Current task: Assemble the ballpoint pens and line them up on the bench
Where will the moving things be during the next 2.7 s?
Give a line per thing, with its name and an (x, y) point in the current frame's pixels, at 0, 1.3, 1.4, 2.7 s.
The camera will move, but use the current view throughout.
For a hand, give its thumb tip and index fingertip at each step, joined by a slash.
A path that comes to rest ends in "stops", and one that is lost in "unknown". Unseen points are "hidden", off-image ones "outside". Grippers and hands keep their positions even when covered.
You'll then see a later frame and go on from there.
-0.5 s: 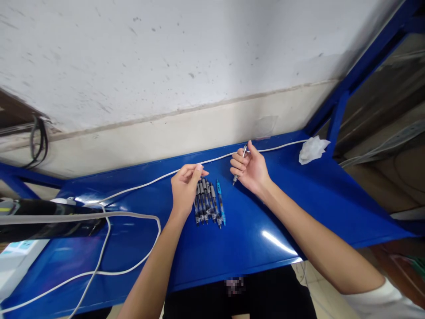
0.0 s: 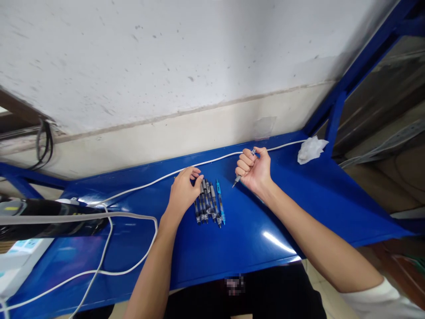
grey and black ballpoint pen: (244, 169) (258, 171) (258, 171) (256, 175)
grey and black ballpoint pen: (197, 206) (186, 207) (187, 207) (207, 181)
left hand: (202, 176)/(201, 175) (199, 182)/(196, 187) (198, 183)/(196, 187) (196, 169)/(198, 169)
right hand: (255, 141)/(256, 159) (258, 175)/(256, 174) (260, 174)/(258, 174) (257, 178)/(259, 180)

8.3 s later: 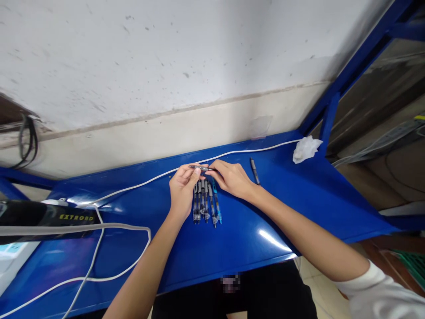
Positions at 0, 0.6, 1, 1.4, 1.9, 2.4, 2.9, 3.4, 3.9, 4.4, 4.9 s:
grey and black ballpoint pen: (205, 167) (203, 167) (197, 164) (198, 163) (198, 164) (195, 163) (203, 167) stops
left hand: (201, 169)/(200, 168) (198, 168)/(196, 171) (188, 164)/(188, 166) (187, 162)/(186, 164) (187, 162)/(186, 165) (182, 161)/(183, 164) (201, 168)/(197, 168) (206, 171)/(203, 167) stops

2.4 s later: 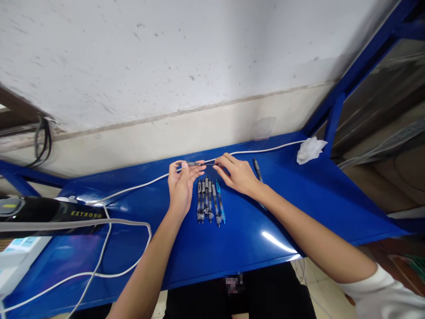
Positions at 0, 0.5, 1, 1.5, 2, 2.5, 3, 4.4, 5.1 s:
grey and black ballpoint pen: (200, 163) (207, 167) (209, 169) (209, 168) (207, 168) (208, 169) (207, 169) (206, 170) (201, 169)
left hand: (187, 161)/(188, 164) (205, 168)/(202, 168) (210, 171)/(207, 167) (210, 172)/(208, 168) (208, 171)/(207, 167) (209, 171)/(207, 167) (208, 171)/(207, 167) (205, 170)/(207, 167) (201, 167)/(203, 166)
right hand: (215, 168)/(215, 166) (213, 173)/(215, 172) (213, 175)/(212, 172) (214, 174)/(212, 174) (213, 174)/(211, 172) (213, 174)/(212, 172) (213, 174)/(211, 171) (213, 174)/(212, 175) (210, 175)/(212, 176)

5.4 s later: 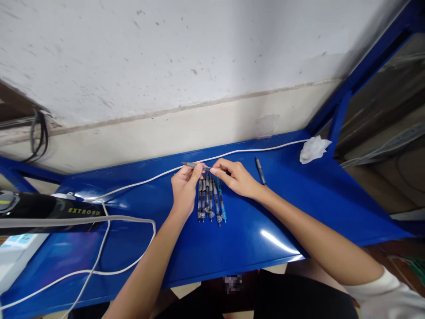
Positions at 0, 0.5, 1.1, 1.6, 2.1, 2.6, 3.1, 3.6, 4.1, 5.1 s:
grey and black ballpoint pen: (203, 167) (203, 168) (231, 158) (249, 161) (251, 160) (252, 159) (253, 155) (252, 157) (269, 149) (271, 176)
grey and black ballpoint pen: (199, 201) (199, 201) (199, 201) (199, 201) (199, 201) (199, 202) (191, 192) (193, 186) (192, 184) (207, 172)
left hand: (202, 165)/(204, 165) (202, 166)/(204, 165) (197, 163)/(197, 167) (199, 179)/(192, 183) (200, 182)/(195, 185) (199, 186)/(198, 186) (197, 182)/(197, 176) (196, 174)/(199, 165) (197, 172)/(199, 160) (202, 170)/(197, 166)
right hand: (211, 170)/(215, 177) (212, 169)/(217, 176) (232, 143)/(234, 150) (256, 136)/(259, 152) (261, 136)/(261, 151) (263, 135)/(261, 151) (267, 131)/(264, 148) (262, 131)/(264, 148) (268, 148)/(259, 147) (232, 176)/(225, 167)

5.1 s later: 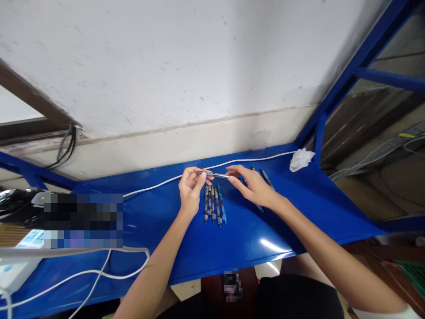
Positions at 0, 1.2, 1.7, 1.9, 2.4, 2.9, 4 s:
left hand: (207, 175)/(202, 172) (213, 176)/(215, 168) (211, 175)/(212, 174) (210, 175)/(211, 178) (210, 173)/(210, 177) (209, 173)/(206, 178) (210, 172)/(203, 187)
right hand: (231, 180)/(225, 173) (222, 178)/(223, 183) (219, 180)/(219, 185) (219, 181)/(218, 184) stops

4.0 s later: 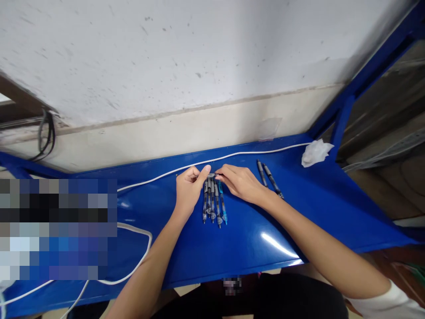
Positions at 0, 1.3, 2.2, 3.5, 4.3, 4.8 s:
left hand: (209, 168)/(201, 184) (194, 160)/(195, 170) (215, 172)/(204, 167) (219, 176)/(213, 174) stops

